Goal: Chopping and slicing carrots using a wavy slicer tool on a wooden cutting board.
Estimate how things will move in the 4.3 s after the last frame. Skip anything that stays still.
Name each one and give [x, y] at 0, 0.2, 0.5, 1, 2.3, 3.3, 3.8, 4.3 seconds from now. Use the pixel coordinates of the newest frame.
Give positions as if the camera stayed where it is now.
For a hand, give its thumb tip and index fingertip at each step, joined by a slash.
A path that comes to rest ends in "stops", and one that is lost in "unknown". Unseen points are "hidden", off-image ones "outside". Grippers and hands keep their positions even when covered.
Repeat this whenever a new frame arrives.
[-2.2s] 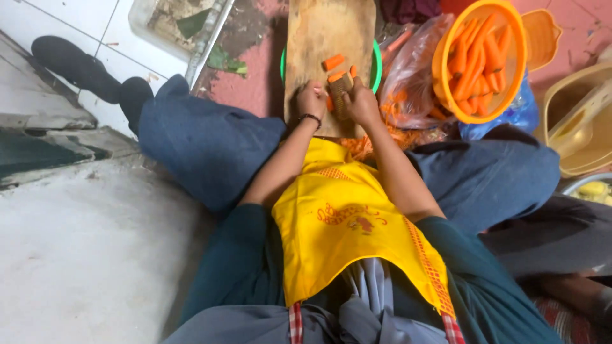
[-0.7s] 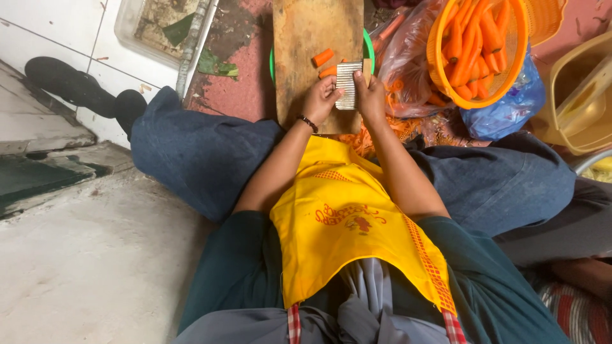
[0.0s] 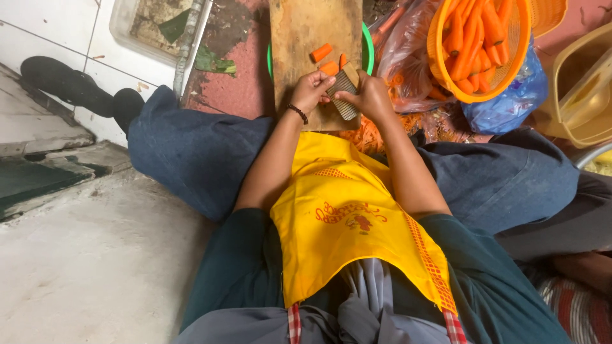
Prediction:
wavy slicer with wooden handle: [346, 91] [346, 93] [343, 89] [338, 85] [343, 94] [333, 85] [333, 87] [331, 82]
left hand: [333, 78]/[333, 81] [333, 78]/[333, 84] [329, 75]/[330, 78] [329, 72]/[330, 80] [328, 103]/[325, 91] [324, 93]/[328, 85] [322, 93]/[325, 88] [321, 88]/[324, 87]
right hand: [335, 96]/[350, 82] [334, 97]/[357, 86] [342, 102]/[351, 83] [340, 101]/[356, 96] [341, 95]/[351, 85] [342, 90]/[343, 83] stops

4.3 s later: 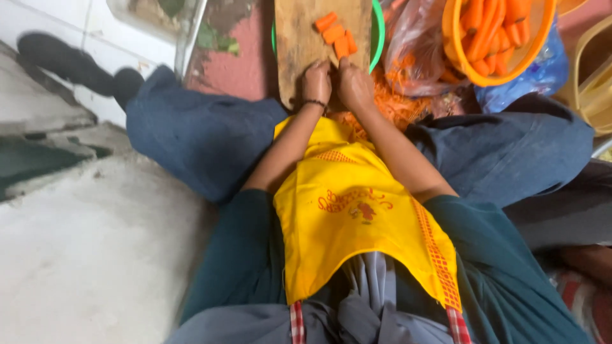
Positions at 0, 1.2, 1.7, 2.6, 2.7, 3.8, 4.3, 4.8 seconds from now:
wavy slicer with wooden handle: [336, 69] [340, 98] [342, 78] [339, 70] [341, 68] [345, 73] [345, 82] [340, 75]
ridged carrot slab: [341, 47] [330, 53] [322, 78] [335, 82] [335, 80] [330, 82] stops
left hand: [325, 76]/[328, 74] [327, 53]/[330, 47] [317, 81]/[314, 69] [327, 75]/[329, 71] [327, 74]/[328, 70] [323, 79]/[327, 73] [322, 85]/[325, 75] [326, 86]/[327, 75]
right hand: [340, 76]/[346, 71] [336, 98]/[339, 88] [338, 71]/[351, 71] [342, 75]/[347, 70] [342, 75]/[347, 70] [345, 69]/[355, 57] [344, 79]/[353, 75] [341, 74]/[347, 67]

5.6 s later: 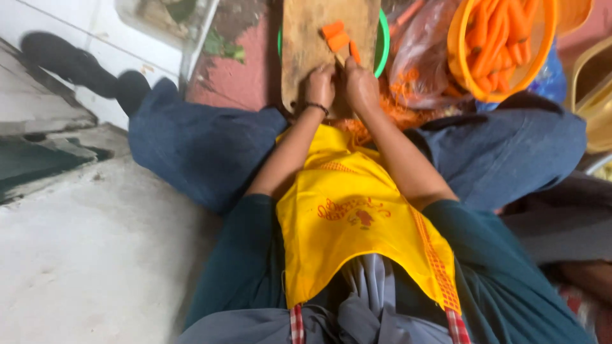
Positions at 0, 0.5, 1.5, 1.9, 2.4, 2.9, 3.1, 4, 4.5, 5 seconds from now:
wavy slicer with wooden handle: [341, 69] [348, 72] [358, 81] [344, 68] [345, 74] [341, 75] [348, 74] [352, 74] [351, 69] [349, 74]
short carrot piece: [338, 41] [338, 41] [328, 55] [337, 74] stops
left hand: [330, 78]/[333, 72] [336, 80]/[338, 76] [328, 64]/[331, 51] [332, 80]/[333, 73] [333, 79]/[333, 76] [333, 77]/[331, 73] [333, 77]/[334, 70] [328, 83]/[333, 70] [335, 87]/[338, 70] [334, 88]/[335, 73]
right hand: [343, 72]/[350, 68] [349, 74]/[359, 70] [350, 79]/[360, 74] [345, 69]/[354, 67] [344, 72]/[351, 68] [343, 74]/[348, 65] [350, 70]/[359, 59] [352, 77]/[360, 73] stops

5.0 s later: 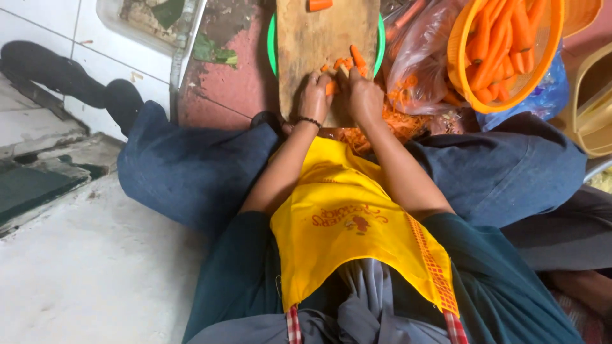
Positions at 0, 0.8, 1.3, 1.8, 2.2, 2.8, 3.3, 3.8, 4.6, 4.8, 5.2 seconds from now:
wavy slicer with wooden handle: [344, 80] [336, 75] [342, 81] [335, 101] [336, 92] [340, 77] [334, 77] [341, 80] [333, 80] [343, 78] [343, 87]
thin carrot piece: [358, 57] [358, 57] [358, 57] [371, 54] [340, 31] [324, 82] stops
left hand: [329, 93]/[330, 78] [324, 84]/[326, 73] [329, 89]/[330, 82] [358, 44]/[372, 43] [334, 38]/[349, 27] [327, 82]/[326, 73] [324, 83]/[324, 78] [325, 84]/[324, 77] [321, 78]/[319, 73] [321, 81]/[323, 70] [318, 85]/[321, 76]
right hand: [343, 80]/[351, 78] [336, 75]/[344, 68] [343, 81]/[351, 76] [337, 104]/[341, 96] [338, 96]/[341, 87] [338, 80]/[348, 76] [338, 82]/[345, 76] [339, 80]/[349, 75] [334, 79]/[344, 67] [343, 76]/[353, 63] [341, 89]/[352, 87]

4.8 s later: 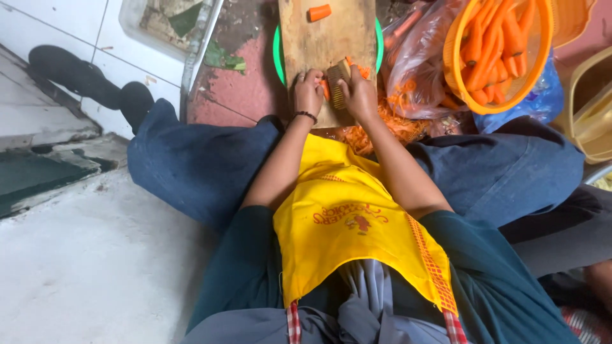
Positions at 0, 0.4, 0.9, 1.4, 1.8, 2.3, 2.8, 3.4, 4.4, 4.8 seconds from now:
wavy slicer with wooden handle: [339, 82] [340, 90] [335, 87] [330, 83] [331, 89] [325, 115] [336, 82] [331, 86] [323, 100] [344, 73]
thick carrot chunk: [319, 12] [319, 12] [319, 12] [319, 12] [319, 12] [319, 12] [319, 12] [319, 12] [330, 16] [302, 49]
left hand: [319, 86]/[321, 76] [317, 90]/[319, 82] [318, 91]/[321, 87] [320, 90]/[322, 86] [321, 90]/[321, 86] [311, 69]/[313, 70] [314, 89]/[316, 88] [317, 92]/[319, 91] [315, 27]/[324, 9] [298, 60]/[295, 46]
right hand: [340, 80]/[349, 68] [338, 92]/[349, 91] [337, 89]/[343, 88] [337, 91]/[340, 88] [335, 92]/[341, 89] [330, 108]/[335, 104] [335, 84]/[343, 81] [332, 91]/[337, 89] [327, 102]/[330, 92] [351, 72]/[353, 64]

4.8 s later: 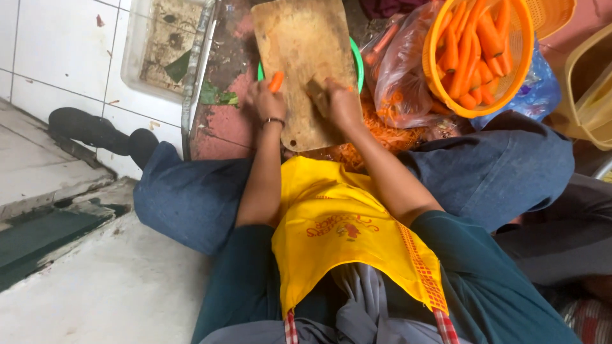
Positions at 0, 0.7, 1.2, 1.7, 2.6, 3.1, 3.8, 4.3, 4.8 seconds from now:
wavy slicer with wooden handle: [318, 97] [340, 99] [318, 90] [291, 90] [337, 67] [346, 89] [323, 103] [324, 100] [319, 102]
wooden cutting board: [307, 73] [296, 71] [297, 75] [298, 75] [296, 82] [304, 83] [293, 84] stops
thick carrot chunk: [276, 82] [250, 107] [223, 111] [232, 100] [270, 111] [290, 120] [312, 111] stops
pile of diced carrot: [316, 99] [316, 99] [304, 88] [321, 85] hidden hidden hidden hidden hidden
left hand: [279, 91]/[275, 79] [255, 109]/[242, 105] [232, 113]/[230, 114] [231, 102]/[234, 99] [271, 112]/[266, 104] [290, 118]/[290, 112] [315, 107]/[311, 101] stops
right hand: [325, 95]/[326, 87] [342, 93]/[347, 91] [326, 95]/[329, 82] [294, 94]/[299, 88] [340, 68]/[344, 61] [349, 86]/[355, 80] [326, 105]/[331, 100] [327, 103]/[333, 96] [322, 105]/[327, 98]

